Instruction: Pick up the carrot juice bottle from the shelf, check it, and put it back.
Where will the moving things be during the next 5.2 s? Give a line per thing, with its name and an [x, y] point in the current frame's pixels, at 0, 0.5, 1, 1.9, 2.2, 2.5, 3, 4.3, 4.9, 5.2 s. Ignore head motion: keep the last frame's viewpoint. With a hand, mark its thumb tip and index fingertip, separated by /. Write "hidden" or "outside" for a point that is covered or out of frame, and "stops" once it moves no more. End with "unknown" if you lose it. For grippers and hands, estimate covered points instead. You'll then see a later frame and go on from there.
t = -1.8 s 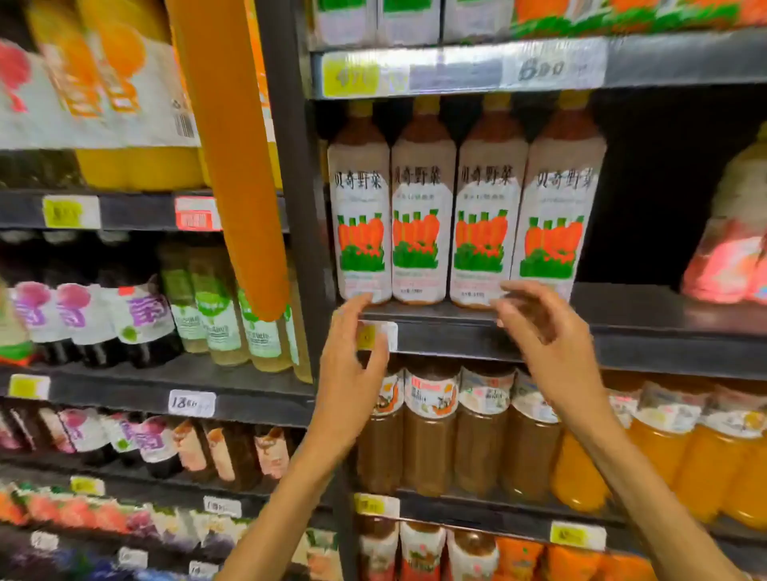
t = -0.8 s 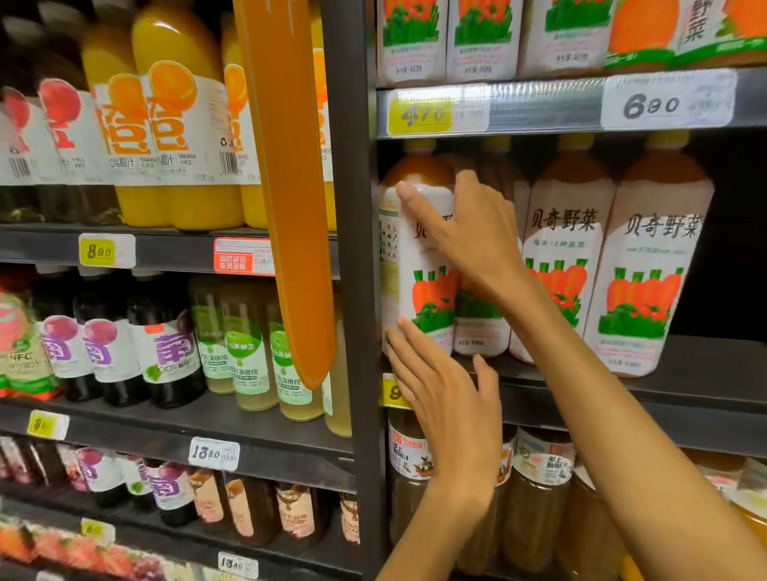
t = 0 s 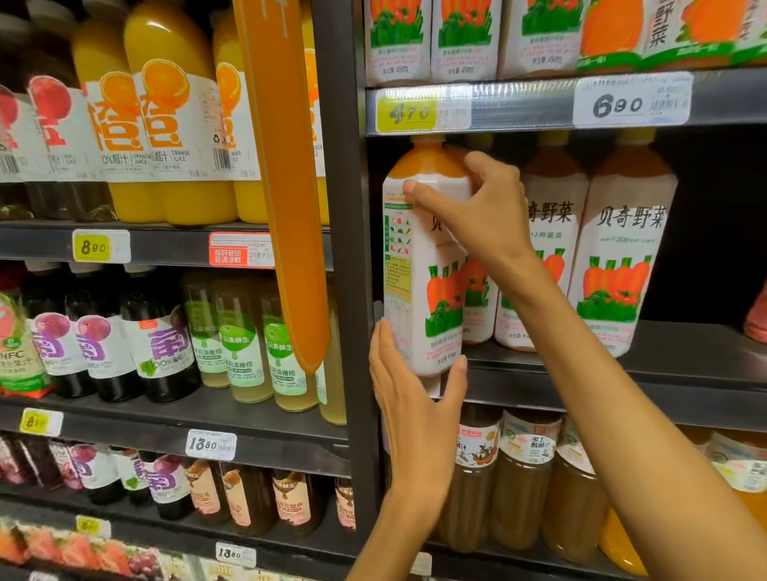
carrot juice bottle with yellow cap: [428, 260] [451, 281] [495, 402] [476, 474] [471, 465] [475, 482] [481, 492] [513, 457] [497, 428] [490, 418]
left hand: [464, 356]/[385, 309] [480, 372]/[408, 316] [495, 517]/[463, 447] outside/[470, 514] [429, 528]/[456, 490] [433, 545]/[469, 516] [410, 522]/[452, 497] [510, 546]/[512, 486] [450, 452]/[491, 436] [449, 455]/[486, 434]
right hand: [402, 180]/[439, 192] [442, 198]/[452, 184] [508, 283]/[479, 281] [485, 322]/[465, 330] [490, 338]/[473, 346] [513, 332]/[473, 329] [489, 334]/[472, 362] [527, 295]/[496, 306] [510, 266]/[484, 295] [506, 275]/[461, 293]

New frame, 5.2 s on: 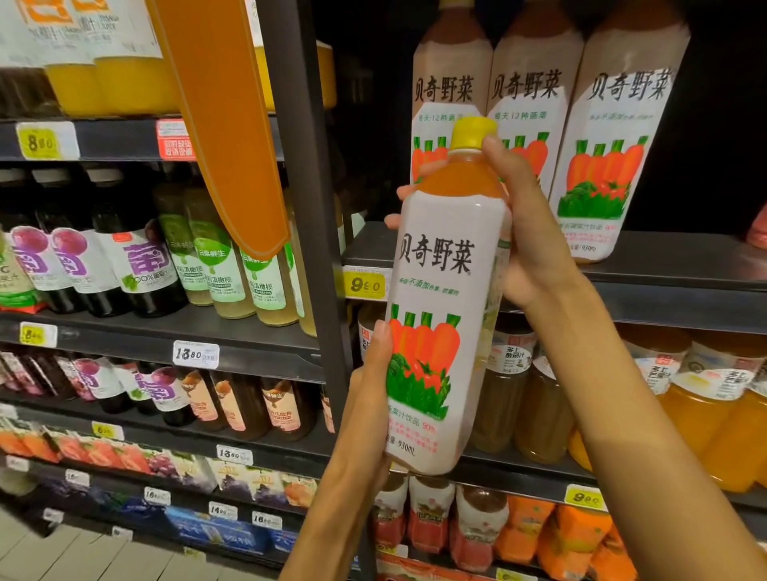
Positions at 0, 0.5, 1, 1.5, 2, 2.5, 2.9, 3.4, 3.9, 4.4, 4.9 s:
carrot juice bottle with yellow cap: [446, 305] [453, 304] [459, 311] [470, 303] [457, 302] [475, 307] [447, 296] [426, 271] [413, 192] [407, 167] [394, 164]
left hand: [395, 335]/[443, 324] [404, 329]/[448, 317] [397, 360]/[433, 421] [419, 325]/[461, 304] [394, 312]/[453, 298] [455, 328]/[498, 335] [382, 301]/[437, 289] [442, 306]/[441, 298] [420, 217]/[417, 216] [418, 194]/[405, 189] [406, 183]/[381, 172]
right hand: [470, 149]/[421, 174] [473, 130]/[455, 165] [482, 145]/[432, 169] [488, 148]/[463, 158] [459, 152]/[436, 166] [504, 139]/[463, 152] [461, 168]/[439, 166] [415, 158]/[423, 130] [402, 59]/[412, 68] [405, 51]/[414, 46] [406, 48]/[410, 41]

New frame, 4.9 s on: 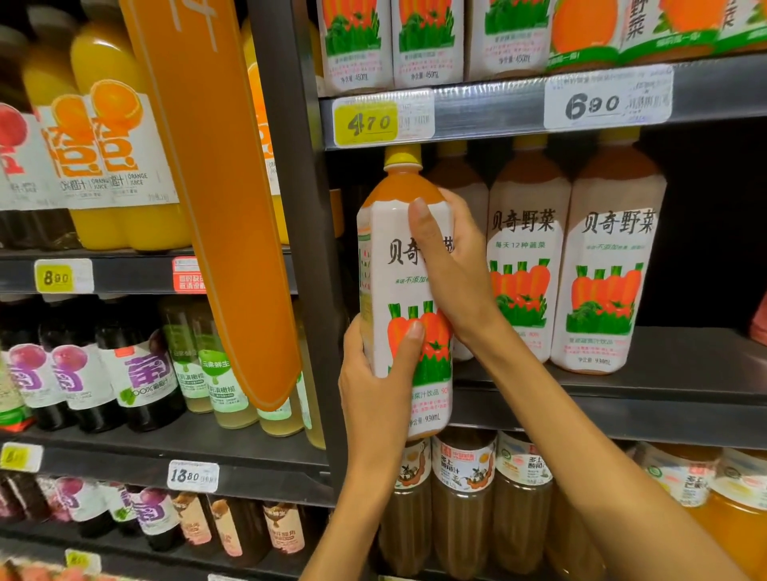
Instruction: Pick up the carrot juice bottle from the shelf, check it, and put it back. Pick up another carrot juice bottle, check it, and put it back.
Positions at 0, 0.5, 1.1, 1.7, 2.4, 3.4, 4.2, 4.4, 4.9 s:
carrot juice bottle with yellow cap: [406, 300] [404, 288] [398, 275] [397, 272] [384, 260] stops
carrot juice bottle with yellow cap: [465, 192] [465, 192] [465, 192] [465, 192] [465, 192] [449, 258] [456, 270] [460, 272] [485, 413]
left hand: [421, 326]/[392, 301] [417, 313]/[389, 287] [408, 311]/[364, 279] [434, 360]/[359, 319] [414, 344]/[346, 306] [421, 360]/[392, 312] [500, 357]/[406, 301] [504, 368]/[414, 292] [496, 466]/[446, 399]
right hand: [413, 204]/[415, 191] [398, 186]/[409, 201] [390, 198]/[414, 186] [386, 199]/[402, 195] [379, 223]/[410, 220] [415, 217]/[474, 231] [421, 223]/[477, 180] [418, 218]/[481, 162] [497, 300]/[490, 272]

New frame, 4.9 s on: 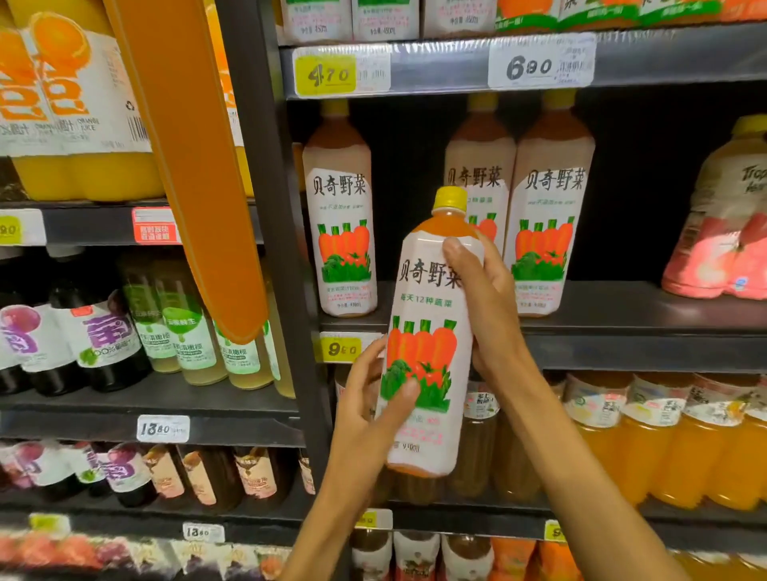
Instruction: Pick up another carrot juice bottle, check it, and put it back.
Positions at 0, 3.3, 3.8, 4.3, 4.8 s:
carrot juice bottle with yellow cap: [431, 339] [443, 528] [475, 532] [477, 537] [498, 562]
left hand: [442, 387]/[402, 338] [409, 525]/[445, 526] [426, 504]/[470, 527] [445, 531]/[509, 536] outside/[481, 548]
right hand: [445, 247]/[442, 226] [486, 396]/[460, 389] [522, 388]/[500, 398] [498, 433]/[478, 445] [536, 394]/[521, 405]

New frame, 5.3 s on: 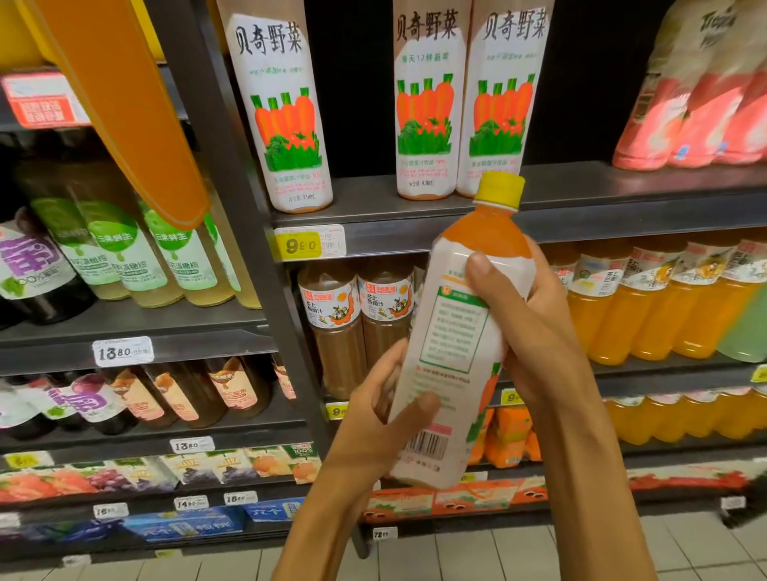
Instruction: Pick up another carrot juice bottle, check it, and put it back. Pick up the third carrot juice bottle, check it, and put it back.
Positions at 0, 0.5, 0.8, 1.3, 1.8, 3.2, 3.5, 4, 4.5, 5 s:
carrot juice bottle with yellow cap: [461, 341] [472, 330] [455, 301] [429, 219] [376, 124] [362, 84] [354, 85] stops
carrot juice bottle with yellow cap: [428, 84] [428, 84] [428, 84] [428, 84] [428, 84] [428, 84] [428, 84] [428, 84] [428, 84] [431, 61]
left hand: [453, 399]/[432, 336] [441, 409]/[463, 375] [455, 372]/[436, 337] [432, 268]/[401, 252] [374, 187]/[344, 158] [369, 146]/[318, 127] [374, 165]/[318, 124] [393, 183]/[329, 132] [421, 186]/[388, 128] [433, 189]/[399, 133]
right hand: [457, 256]/[477, 227] [540, 280]/[487, 237] [519, 180]/[497, 164] [438, 81]/[431, 87] outside [364, 30]/outside [359, 57]/outside [358, 58]/outside [408, 3]/[454, 39] outside/[464, 0]

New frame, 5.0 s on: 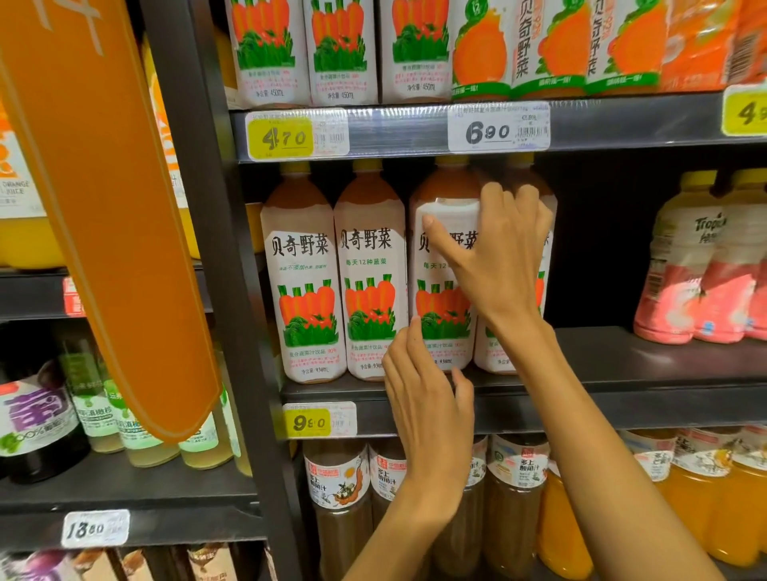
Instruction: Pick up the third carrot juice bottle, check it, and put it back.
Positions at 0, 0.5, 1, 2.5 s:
carrot juice bottle with yellow cap: [446, 271] [454, 277] [456, 289] [523, 525]
left hand: [451, 368]/[416, 316] [468, 361]/[410, 315] [497, 347]/[406, 311] outside/[506, 497]
right hand: [431, 211]/[474, 216] [425, 209]/[487, 163] [426, 203]/[481, 158] [514, 354]/[496, 356]

